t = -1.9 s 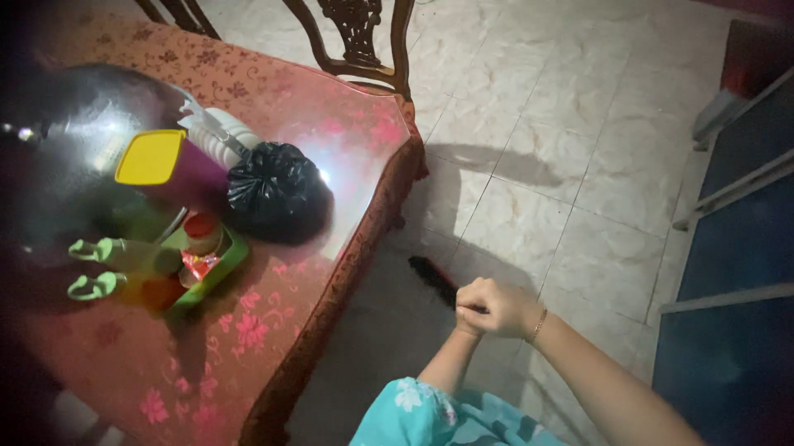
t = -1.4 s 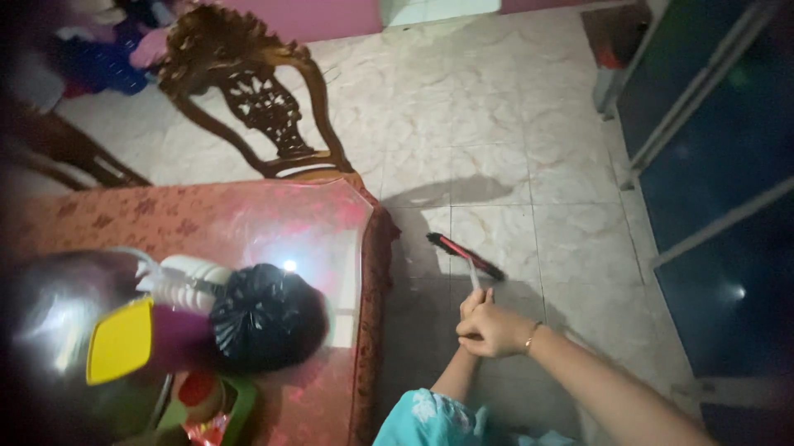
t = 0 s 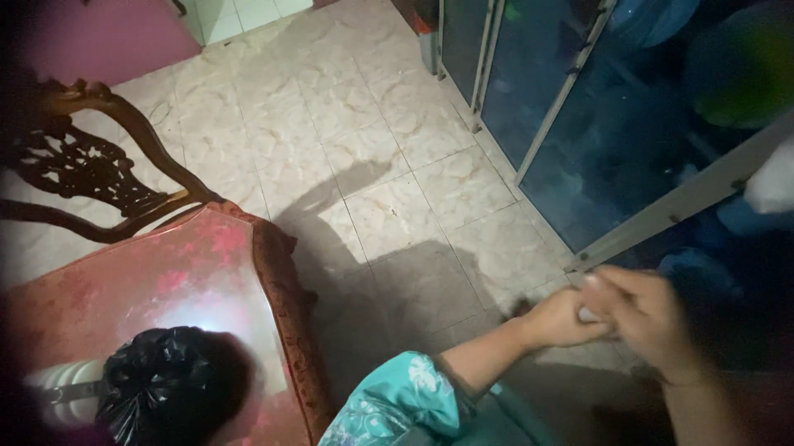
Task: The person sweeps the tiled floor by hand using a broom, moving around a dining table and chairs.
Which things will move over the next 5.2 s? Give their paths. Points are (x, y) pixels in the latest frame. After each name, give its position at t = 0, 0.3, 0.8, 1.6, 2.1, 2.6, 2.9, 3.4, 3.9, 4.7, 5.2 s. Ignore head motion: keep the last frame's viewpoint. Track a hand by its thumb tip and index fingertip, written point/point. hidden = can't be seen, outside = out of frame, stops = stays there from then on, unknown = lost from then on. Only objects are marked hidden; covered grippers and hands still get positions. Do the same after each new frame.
red and black broom with white handle: (522, 307) (462, 236) (398, 160) (455, 141) (465, 100) (424, 67) (404, 51) (450, 12) outside outside outside
left hand: (604, 330)/(606, 318) (530, 291)/(535, 288) (474, 218)/(481, 207) (487, 184)/(486, 178) (549, 121)/(551, 115) (490, 104)/(492, 101) (445, 76)/(444, 73) (497, 14)/(496, 16) (465, 6)/(462, 7) outside outside
right hand: (594, 275)/(600, 308) (508, 261)/(522, 279) (470, 204)/(470, 204) (471, 131)/(475, 135) (549, 73)/(553, 82) (465, 40)/(471, 46) (429, 54)/(434, 56) outside (455, 3)/(464, 7) outside outside

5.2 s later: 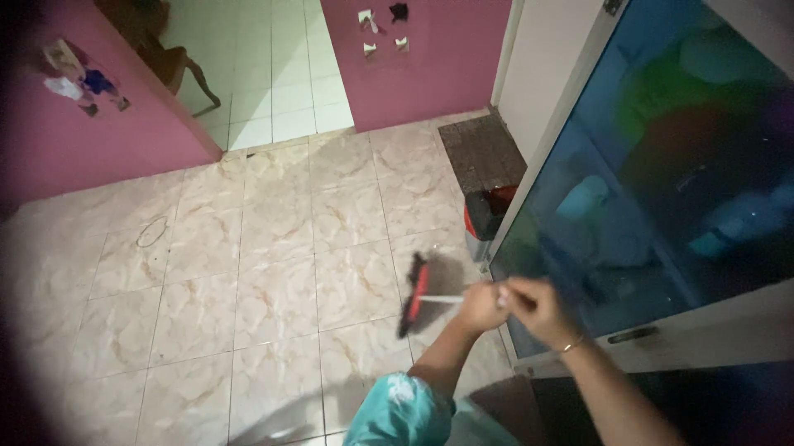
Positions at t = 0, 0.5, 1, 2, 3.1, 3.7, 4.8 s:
red and black broom with white handle: (424, 299) (442, 242) (416, 195) (319, 278) outside outside outside
left hand: (513, 301)/(504, 300) (489, 253)/(488, 247) (490, 184)/(484, 186) (384, 192)/(381, 183) (336, 384)/(335, 385) outside outside
right hand: (505, 297)/(504, 293) (467, 235)/(465, 233) (477, 157)/(486, 167) (349, 145)/(365, 157) (323, 421)/(327, 418) outside outside

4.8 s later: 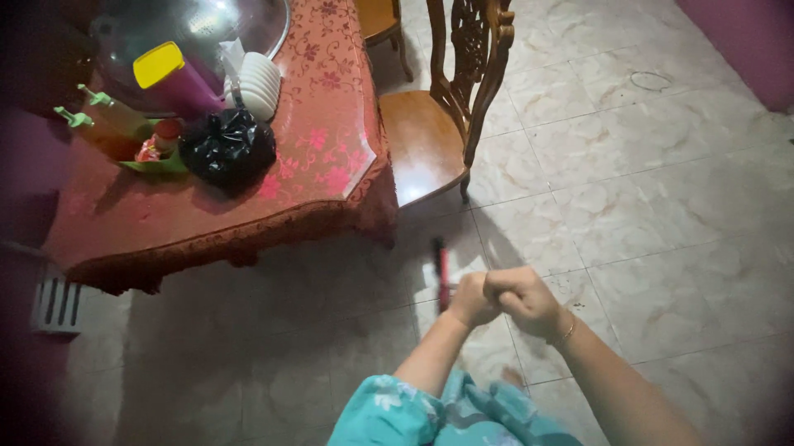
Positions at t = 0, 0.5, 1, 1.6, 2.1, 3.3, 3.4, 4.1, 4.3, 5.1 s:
red and black broom with white handle: (444, 282) (419, 268) (558, 178) (468, 179) (525, 112) (516, 108) (505, 122) (559, 213) (484, 210) (471, 168)
left hand: (503, 294)/(500, 290) (498, 274)/(495, 269) (570, 218)/(563, 222) (543, 209)/(540, 204) (545, 168)/(542, 161) (575, 159)/(568, 152) (578, 167)/(577, 162) (611, 297)/(624, 291) (594, 290)/(601, 284) (562, 223)/(568, 223)
right hand: (504, 299)/(500, 299) (505, 260)/(498, 266) (555, 207)/(551, 204) (557, 192)/(555, 194) (535, 126)/(535, 125) (572, 119)/(565, 120) (584, 129)/(577, 130) (618, 281)/(607, 275) (624, 293)/(612, 297) (572, 213)/(573, 210)

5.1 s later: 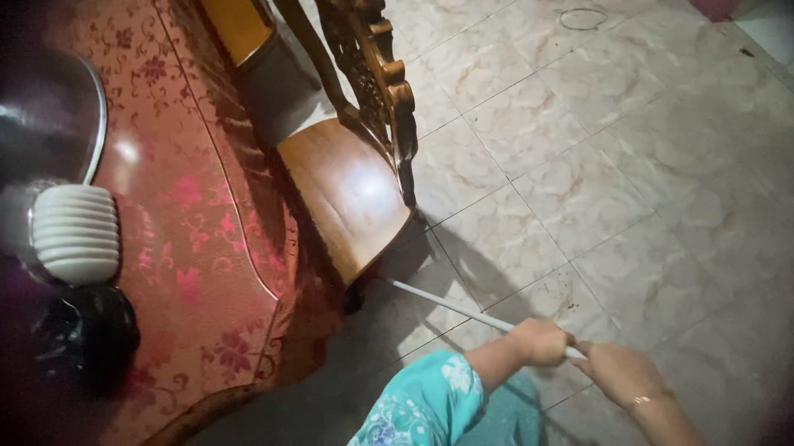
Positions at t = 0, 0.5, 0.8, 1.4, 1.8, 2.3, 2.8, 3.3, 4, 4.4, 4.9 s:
red and black broom with white handle: (416, 291) (439, 273) (442, 243) (412, 279) (450, 273) (539, 312) (457, 346) (603, 337) outside outside outside
left hand: (559, 356)/(566, 348) (573, 312)/(576, 310) (584, 307)/(582, 308) (467, 305)/(467, 305) (573, 312)/(574, 304) (734, 368)/(722, 356) (593, 381)/(586, 370) (622, 406)/(622, 400) outside outside outside
right hand: (574, 365)/(571, 347) (589, 316)/(585, 304) (606, 312)/(602, 300) (478, 311)/(473, 299) (582, 318)/(581, 308) (747, 383)/(748, 371) (604, 382)/(584, 394) (599, 435)/(607, 445) outside outside outside

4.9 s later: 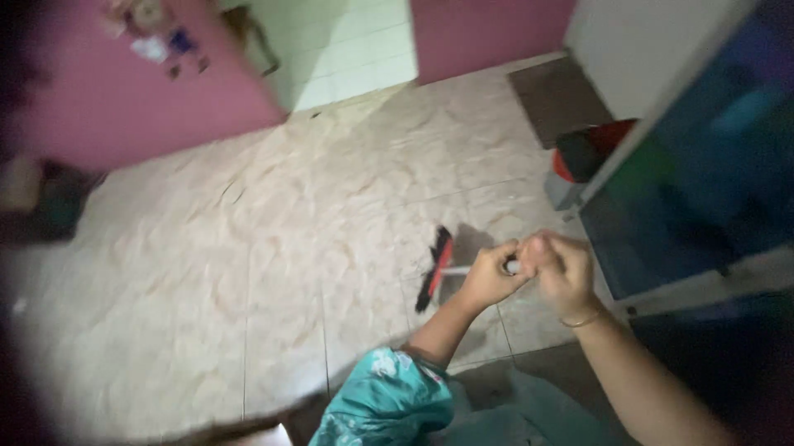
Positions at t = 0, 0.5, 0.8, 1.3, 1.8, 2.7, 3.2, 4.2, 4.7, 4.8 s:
red and black broom with white handle: (444, 270) (498, 266) (395, 229) (480, 258) (465, 182) (528, 145) (524, 87) (464, 192) (442, 291) (403, 261)
left hand: (529, 267)/(520, 256) (482, 293)/(490, 280) (447, 283)/(448, 275) (541, 229)/(549, 218) (526, 224)/(525, 221) (561, 178)/(561, 173) (598, 94)/(599, 83) (477, 146)/(480, 146) (437, 233)/(438, 233) (433, 233)/(434, 237)
right hand: (540, 243)/(535, 267) (442, 261)/(460, 275) (424, 269)/(439, 281) (499, 169)/(508, 174) (532, 198)/(525, 201) (560, 144)/(553, 145) (611, 58)/(597, 63) (497, 97)/(495, 106) (446, 224)/(449, 229) (442, 237)/(440, 237)

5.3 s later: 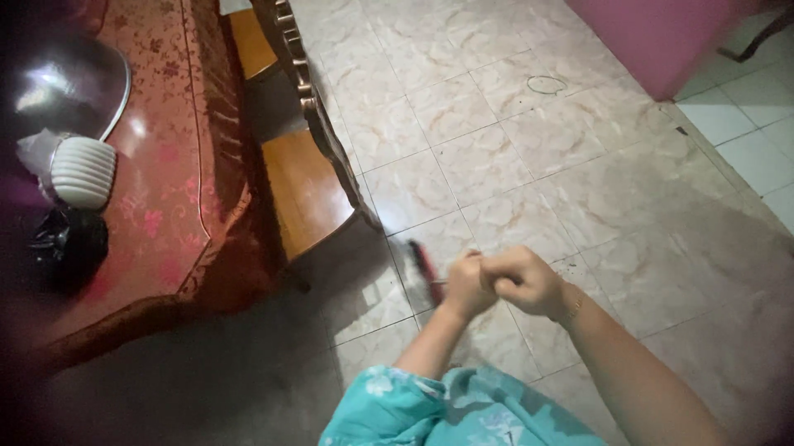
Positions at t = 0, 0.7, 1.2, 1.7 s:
red and black broom with white handle: (429, 278) (485, 188) (440, 173) (437, 108)
left hand: (505, 280)/(499, 279) (525, 223)/(521, 222) (502, 175)/(498, 176) (477, 138)/(476, 141)
right hand: (504, 293)/(499, 294) (514, 210)/(511, 209) (513, 154)/(509, 157) (460, 98)/(459, 101)

